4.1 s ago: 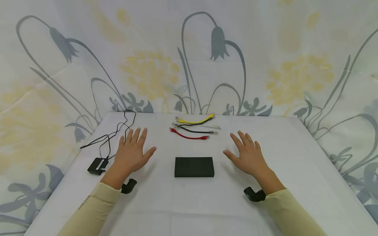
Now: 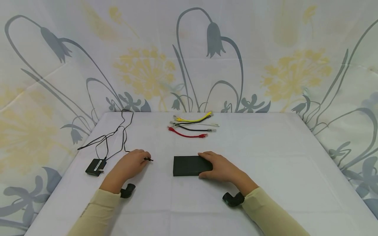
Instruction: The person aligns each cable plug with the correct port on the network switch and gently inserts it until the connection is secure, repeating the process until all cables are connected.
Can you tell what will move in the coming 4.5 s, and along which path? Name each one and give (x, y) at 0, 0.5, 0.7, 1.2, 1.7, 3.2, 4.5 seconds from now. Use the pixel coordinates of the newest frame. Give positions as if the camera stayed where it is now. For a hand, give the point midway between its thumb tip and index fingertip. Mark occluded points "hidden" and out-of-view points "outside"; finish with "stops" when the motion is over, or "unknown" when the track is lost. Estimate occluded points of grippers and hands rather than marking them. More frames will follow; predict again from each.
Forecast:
black power cord with barrel plug: (148, 159) (153, 159) (155, 160) (156, 160) (160, 163) (165, 163) (165, 164)
left hand: (151, 160) (158, 161) (160, 162) (162, 163) (166, 164) (171, 165) (171, 166)

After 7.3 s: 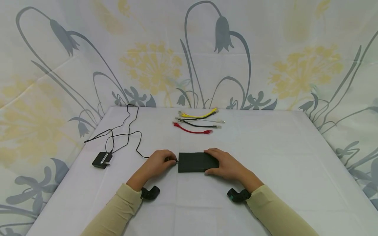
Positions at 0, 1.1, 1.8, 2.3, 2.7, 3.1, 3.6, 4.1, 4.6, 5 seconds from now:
black network switch: (198, 163) (198, 163) (198, 162) (197, 163) (197, 162) (196, 162) (193, 164) (191, 165) (186, 168) (182, 169)
black power cord with barrel plug: (171, 159) (171, 159) (172, 159) (172, 159) (174, 158) (174, 156) (171, 151) (169, 149) stops
right hand: (205, 160) (206, 161) (205, 161) (205, 161) (205, 162) (204, 162) (204, 162) (201, 166) (194, 169) (190, 168)

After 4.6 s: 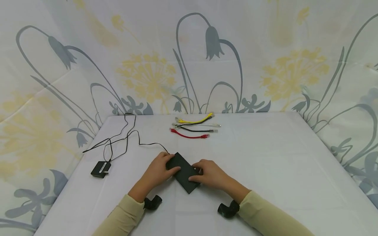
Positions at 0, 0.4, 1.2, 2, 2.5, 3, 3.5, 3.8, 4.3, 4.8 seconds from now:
black network switch: (184, 172) (179, 173) (172, 170) (158, 160) (160, 155) stops
black power cord with barrel plug: (168, 153) (168, 151) (168, 148) (160, 141) (162, 138) stops
red ethernet cable: (190, 138) (190, 138) (190, 138) (190, 138) (190, 138) (190, 138) (190, 138) (190, 138) (176, 133) (178, 135)
left hand: (179, 161) (179, 163) (178, 171) unknown
right hand: (192, 173) (187, 172) (178, 171) (165, 159) (166, 155) (167, 153) (174, 142) (176, 135) (180, 132) (182, 134)

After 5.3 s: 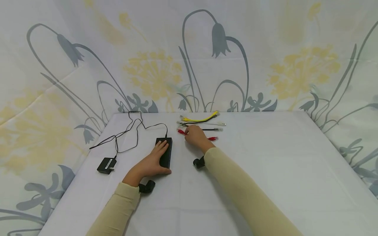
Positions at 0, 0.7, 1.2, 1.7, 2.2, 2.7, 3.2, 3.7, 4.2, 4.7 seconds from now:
red ethernet cable: (185, 134) (190, 137) (191, 143) (190, 148) (191, 153) (189, 158) (186, 161) (184, 162) (180, 166) (179, 167)
right hand: (187, 135) (189, 136) (188, 143) (189, 148) (189, 152) (187, 157) (185, 160) (181, 161) (181, 164) (180, 165)

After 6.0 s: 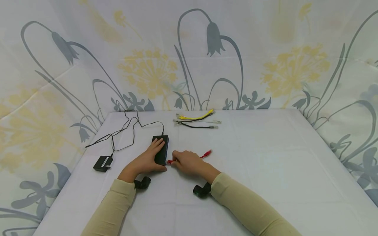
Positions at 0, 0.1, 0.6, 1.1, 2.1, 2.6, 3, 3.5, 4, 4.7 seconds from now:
right hand: (175, 163) (175, 163) (174, 163) (174, 163) (173, 164) (172, 164) (173, 164) (177, 164) (177, 162) (178, 149)

